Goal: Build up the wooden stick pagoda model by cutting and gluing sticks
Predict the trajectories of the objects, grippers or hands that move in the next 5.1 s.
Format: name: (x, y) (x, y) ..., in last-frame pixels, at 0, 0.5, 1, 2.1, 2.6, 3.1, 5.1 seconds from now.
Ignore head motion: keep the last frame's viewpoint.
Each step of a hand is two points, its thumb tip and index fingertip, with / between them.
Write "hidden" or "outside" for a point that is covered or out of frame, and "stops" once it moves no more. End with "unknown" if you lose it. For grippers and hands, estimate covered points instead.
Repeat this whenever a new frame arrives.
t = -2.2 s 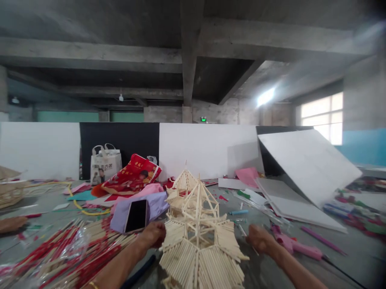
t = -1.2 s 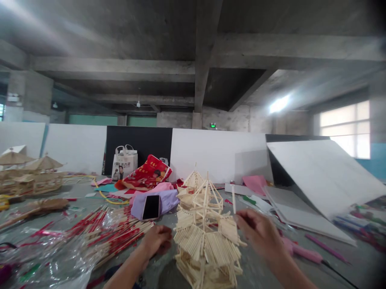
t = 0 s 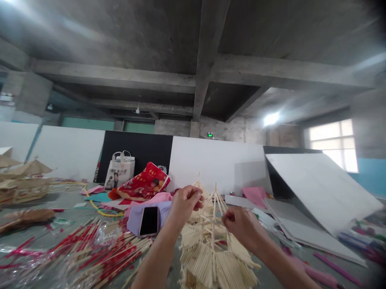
left hand: (202, 192)/(203, 193) (203, 193)/(204, 195) (205, 194)/(205, 197) (216, 216)/(215, 223) (222, 227)/(218, 233) (222, 227)/(221, 234) (221, 214)/(220, 226)

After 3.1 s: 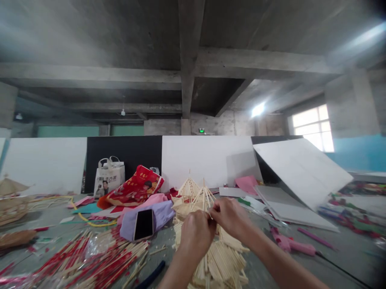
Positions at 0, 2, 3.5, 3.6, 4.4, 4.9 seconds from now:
left hand: (211, 220)/(211, 227) (208, 209)/(208, 220) (191, 195)/(191, 202) (191, 196)/(191, 203) stops

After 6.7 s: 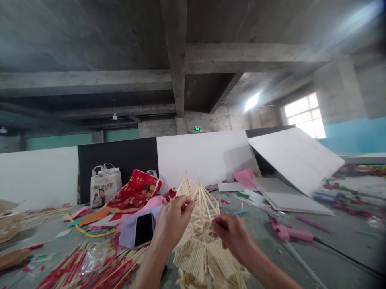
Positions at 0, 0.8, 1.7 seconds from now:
left hand: (193, 202)/(194, 207) (206, 216)/(213, 213) (207, 217)/(216, 223)

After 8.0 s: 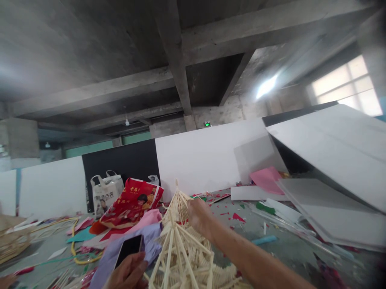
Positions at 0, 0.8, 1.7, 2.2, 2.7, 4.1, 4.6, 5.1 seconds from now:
short pale wooden stick: hidden hidden hidden hidden hidden (229, 197) outside hidden
right hand: (186, 215)/(189, 214) (185, 213)/(188, 209) (194, 213)/(192, 213) (193, 212)/(193, 215) (191, 213)/(191, 215) (233, 215)/(237, 212) unknown

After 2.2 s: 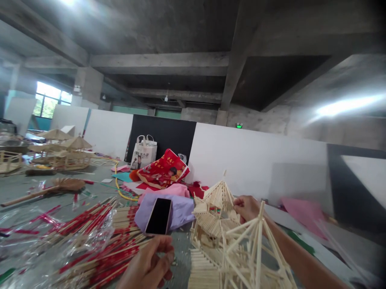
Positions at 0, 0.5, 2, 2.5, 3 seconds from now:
short pale wooden stick: hidden hidden (322, 217) outside hidden
left hand: (177, 248)/(173, 242) (177, 249)/(174, 243) (179, 257)/(177, 238) unknown
right hand: (236, 206)/(233, 208) (235, 207)/(233, 208) (333, 240)/(327, 238) unknown

